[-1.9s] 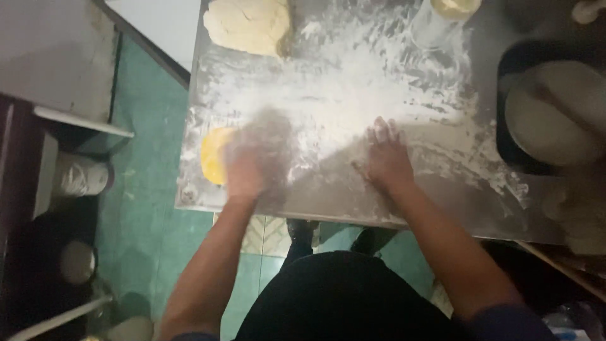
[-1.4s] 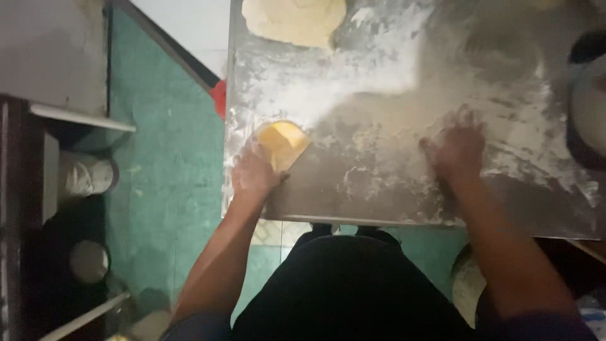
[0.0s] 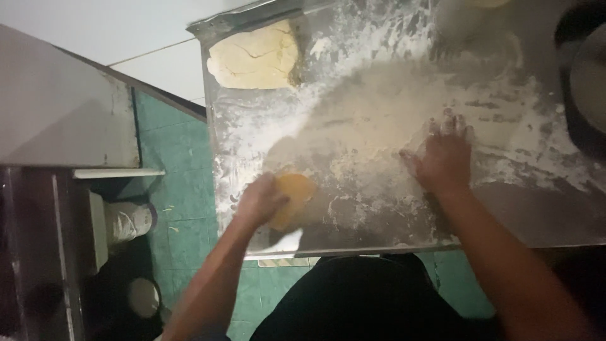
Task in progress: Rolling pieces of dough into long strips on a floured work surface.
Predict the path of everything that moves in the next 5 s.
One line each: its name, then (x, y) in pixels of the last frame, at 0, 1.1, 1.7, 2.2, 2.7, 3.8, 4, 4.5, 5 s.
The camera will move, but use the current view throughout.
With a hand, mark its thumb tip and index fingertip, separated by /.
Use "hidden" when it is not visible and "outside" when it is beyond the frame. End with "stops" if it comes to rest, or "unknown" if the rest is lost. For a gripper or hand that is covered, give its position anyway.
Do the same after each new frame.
yellow plastic dough scraper: (292, 197) (273, 38) (290, 40) (258, 12) (268, 31) (266, 46) (271, 49) (276, 45) (250, 29)
left hand: (288, 197)/(273, 188) (274, 49)/(274, 46) (288, 66)/(283, 58) (253, 30)/(236, 11) (268, 35)/(250, 18) (252, 68)/(247, 61) (258, 75)/(255, 61) (290, 76)/(281, 36) (240, 25)/(229, 15)

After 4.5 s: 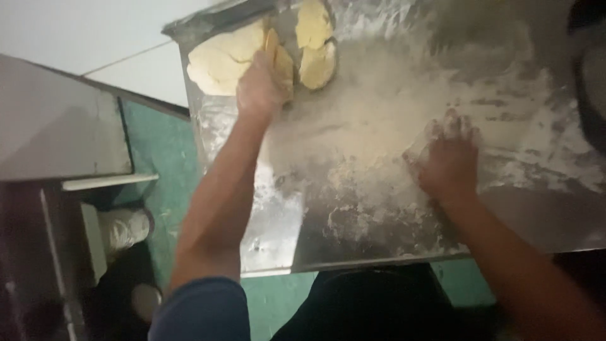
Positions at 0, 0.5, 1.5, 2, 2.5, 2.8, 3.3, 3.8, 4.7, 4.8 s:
yellow plastic dough scraper: (272, 45) (240, 30) (260, 2) (243, 51) (254, 46) (259, 40) (219, 35) (235, 16) (219, 14) (210, 18)
left hand: (289, 77)/(277, 33) (230, 24)/(217, 13) (266, 41)/(251, 23) (228, 68)/(219, 65) (236, 74)/(234, 58) (263, 69)/(246, 57) (210, 36)/(198, 34) (236, 40)/(222, 23) (201, 17)/(197, 9) (201, 28)/(200, 20)
right hand: (406, 157)/(437, 123) (408, 153)/(440, 119) (405, 153)/(437, 117) (407, 151)/(436, 121) (409, 154)/(441, 121) (406, 152)/(439, 119) (413, 159)/(436, 145) (405, 152)/(436, 119) stops

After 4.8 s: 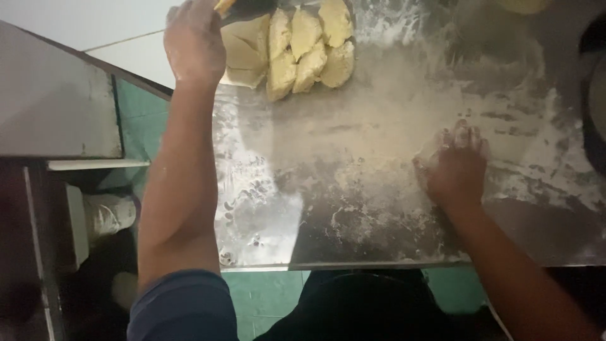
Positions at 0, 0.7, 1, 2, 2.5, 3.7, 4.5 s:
yellow plastic dough scraper: (223, 7) (226, 37) stops
dough piece for a long strip: (310, 67) (309, 55) (302, 58) (394, 227) stops
left hand: (214, 17)/(213, 8) (319, 76)/(305, 60) (283, 56)/(281, 60) (415, 189)/(420, 149) (331, 182)/(326, 154) (300, 263)/(287, 248) (264, 279)/(260, 267)
right hand: (417, 159)/(446, 130) (417, 157)/(447, 126) (415, 150)/(447, 122) (491, 200)/(515, 201) (466, 172)/(492, 177) outside (392, 104)/(407, 97)

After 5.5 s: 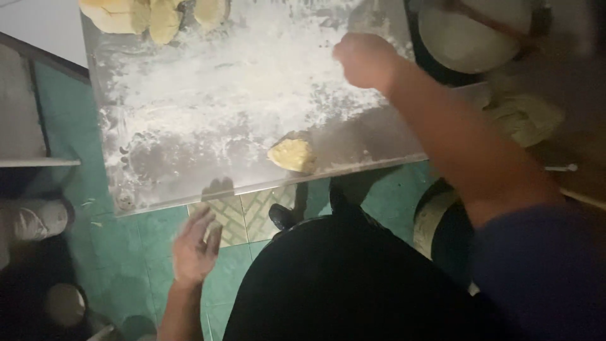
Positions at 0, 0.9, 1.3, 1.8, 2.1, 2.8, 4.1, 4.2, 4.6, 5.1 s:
dough piece for a long strip: (293, 155) (293, 155) hidden hidden hidden (271, 148) (260, 139) (270, 122) (270, 141) (259, 149)
left hand: (220, 228)/(213, 216) (329, 90)/(319, 67) (324, 151)/(309, 133) (293, 169)/(293, 155) (305, 156)/(306, 141) (288, 177)/(290, 161) (278, 146)/(268, 114) (272, 124)/(262, 94) (265, 139)/(264, 127) (260, 148)/(249, 115)
right hand: (354, 59)/(343, 56) (381, 19)/(348, 34) (324, 133)/(321, 122) (284, 160)/(277, 135) (262, 142)/(264, 114) (261, 168)/(263, 126) (287, 156)/(279, 124) (287, 137)/(294, 118) (270, 160)/(285, 146) (262, 170)/(257, 150)

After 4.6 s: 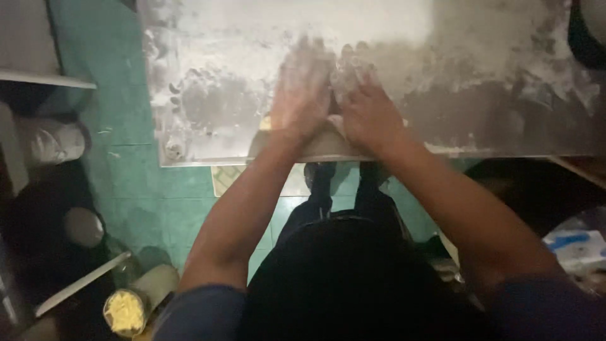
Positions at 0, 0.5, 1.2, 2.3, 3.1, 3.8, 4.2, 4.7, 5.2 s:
dough piece for a long strip: (333, 123) (326, 135) (324, 113) (323, 143) (336, 139) (350, 144) (350, 127) (350, 115) (364, 134)
left hand: (328, 121)/(326, 104) (325, 133)/(317, 90) (303, 106)/(278, 62) (286, 138)/(268, 91) (366, 165)/(360, 130) (424, 190)/(401, 142) (440, 181)/(433, 119) (436, 132)/(430, 89) (365, 142)/(358, 100)
right hand: (329, 145)/(345, 129) (325, 159)/(321, 134) (341, 128)/(363, 126) (360, 173)/(363, 131) (382, 161)/(378, 127) (409, 154)/(409, 144) (405, 170)/(407, 143) (414, 161)/(412, 141) (363, 196)/(357, 141)

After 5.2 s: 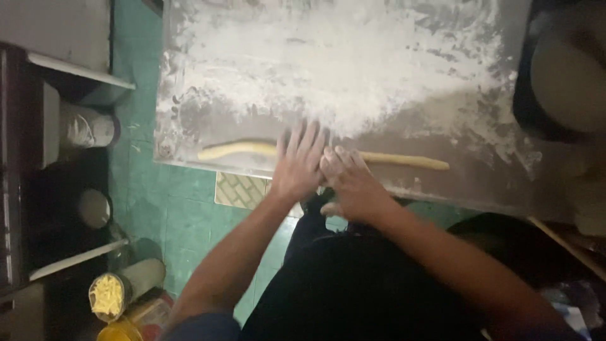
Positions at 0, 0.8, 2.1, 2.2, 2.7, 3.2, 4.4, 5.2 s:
dough piece for a long strip: (324, 154) (322, 148) (302, 130) (310, 122) (312, 134) (313, 127) (326, 153) (302, 125)
left hand: (331, 163)/(327, 125) (268, 161)/(250, 116) (256, 125)/(245, 82) (293, 151)/(295, 114) (377, 176)/(371, 136) (396, 149)/(382, 113) (254, 143)/(233, 102) (221, 128)/(206, 85)
right hand: (322, 213)/(324, 162) (266, 185)/(281, 136) (330, 151)/(354, 117) (354, 160)/(379, 151) (371, 195)/(379, 153) (385, 183)/(399, 167) (351, 183)/(367, 142) (227, 145)/(256, 128)

